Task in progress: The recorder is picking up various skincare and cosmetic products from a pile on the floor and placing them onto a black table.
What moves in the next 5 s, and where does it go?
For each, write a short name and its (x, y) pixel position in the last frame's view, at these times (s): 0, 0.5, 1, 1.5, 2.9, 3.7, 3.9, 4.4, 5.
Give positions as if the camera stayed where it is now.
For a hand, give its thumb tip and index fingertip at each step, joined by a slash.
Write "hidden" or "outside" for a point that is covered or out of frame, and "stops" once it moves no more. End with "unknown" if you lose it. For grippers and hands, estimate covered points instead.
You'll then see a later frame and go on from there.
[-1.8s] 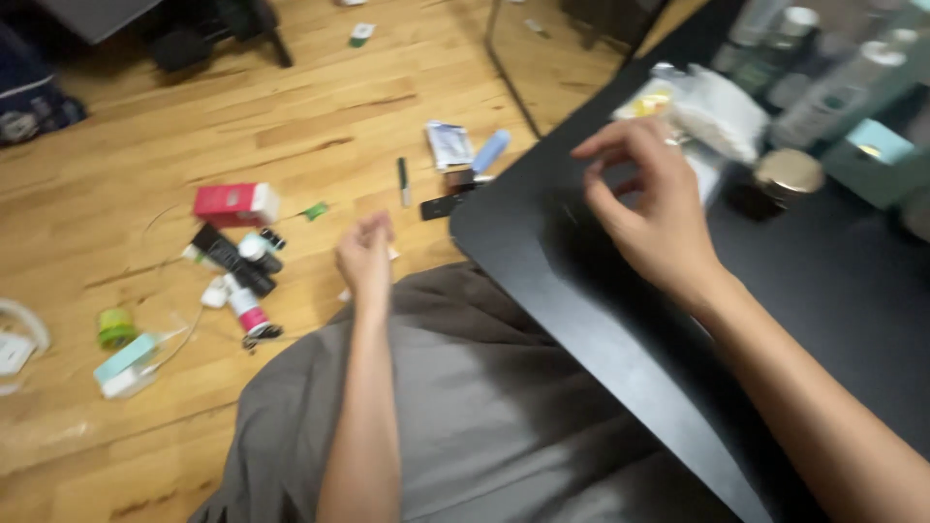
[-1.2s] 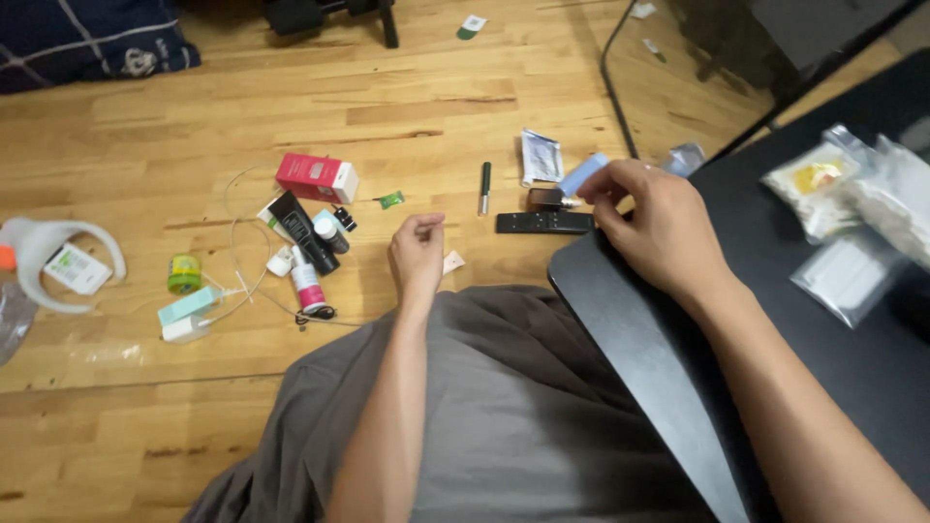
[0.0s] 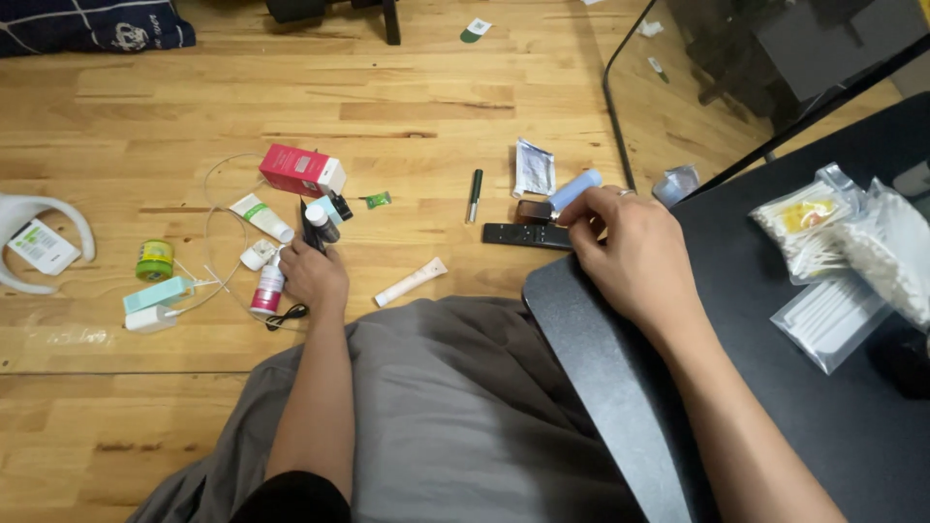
black cosmetic tube: (310, 231) (309, 191) (461, 202) (460, 196) (572, 165) (586, 173) (620, 168) (828, 209) outside
left hand: (332, 249)/(298, 242) (341, 207)/(302, 193) (460, 222)/(451, 209) (428, 227)/(445, 205) (516, 251)/(520, 208) (514, 246)/(523, 214) (508, 242)/(523, 216) (715, 228)/(708, 201) (759, 305)/(757, 249)
right hand: (578, 224)/(575, 219) (585, 222)/(579, 216) (587, 224)/(582, 216) (587, 226)/(580, 220) (580, 181)/(560, 172) (574, 208)/(581, 176) (610, 195)/(619, 171) (817, 246)/(824, 216) outside

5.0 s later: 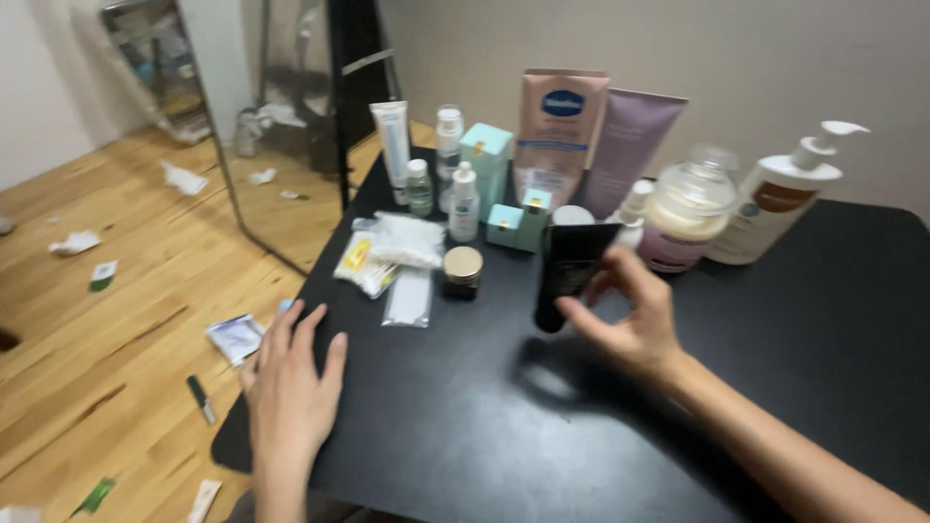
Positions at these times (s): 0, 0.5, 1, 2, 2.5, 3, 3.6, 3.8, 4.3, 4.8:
black cosmetic tube: (570, 272) (708, 250) (692, 253) (683, 246) stops
brown glass dropper bottle: (259, 361) (259, 361) (259, 361) (259, 361) (259, 361) (259, 361) (259, 361) (259, 361) (253, 358) (213, 312)
left hand: (340, 340)/(316, 310) (342, 339)/(319, 308) (346, 339)/(322, 306) (346, 337)/(324, 308) (128, 403)/(138, 385) (141, 459)/(143, 447) (189, 378)/(191, 373) (196, 358)/(186, 359) (239, 361)/(222, 353) (166, 321)/(192, 315)
right hand: (564, 304)/(588, 263) (686, 271)/(716, 250) (675, 273)/(709, 243) (649, 287)/(673, 271) (393, 343)/(375, 341) (209, 353)/(195, 345) (186, 338)/(195, 329) (183, 338)/(193, 331) (193, 334)/(206, 329) (191, 324)/(206, 316)

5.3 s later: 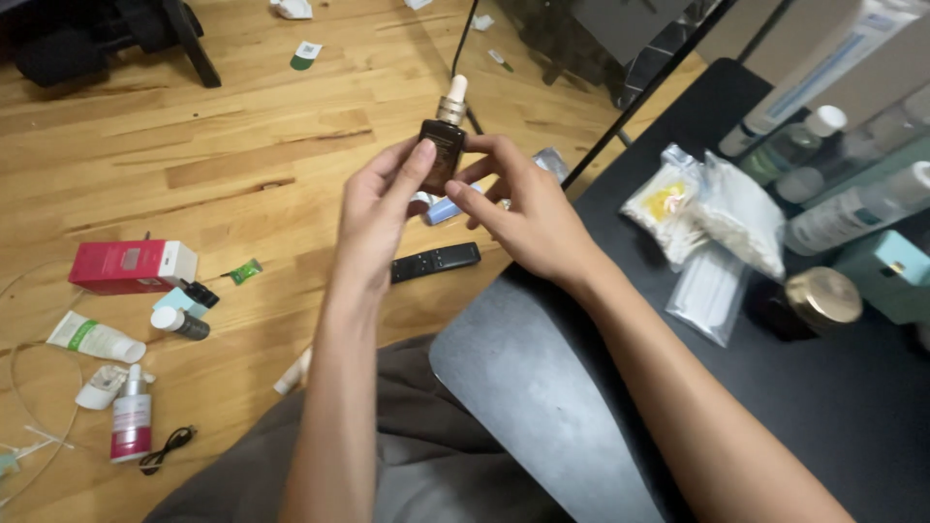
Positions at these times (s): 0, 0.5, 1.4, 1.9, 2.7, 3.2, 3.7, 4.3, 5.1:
brown glass dropper bottle: (440, 148) (416, 225) outside outside outside outside outside outside hidden
left hand: (422, 149)/(439, 137) (400, 231)/(439, 231) outside outside/(926, 501) outside outside outside outside/(904, 508) (345, 302)/(352, 301)
right hand: (451, 194)/(466, 150) (461, 232)/(454, 206) outside outside outside outside outside outside (760, 387)/(773, 361)

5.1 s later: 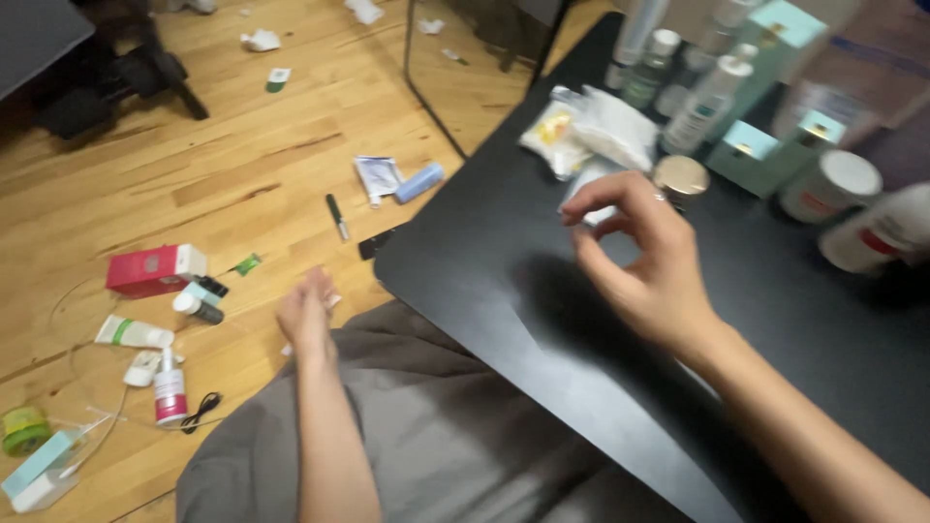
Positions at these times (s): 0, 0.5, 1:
left hand: (315, 271)/(323, 272) (328, 261)/(332, 249) (369, 218)/(373, 210)
right hand: (579, 233)/(576, 207) (394, 133)/(386, 107) (392, 137)/(391, 122)

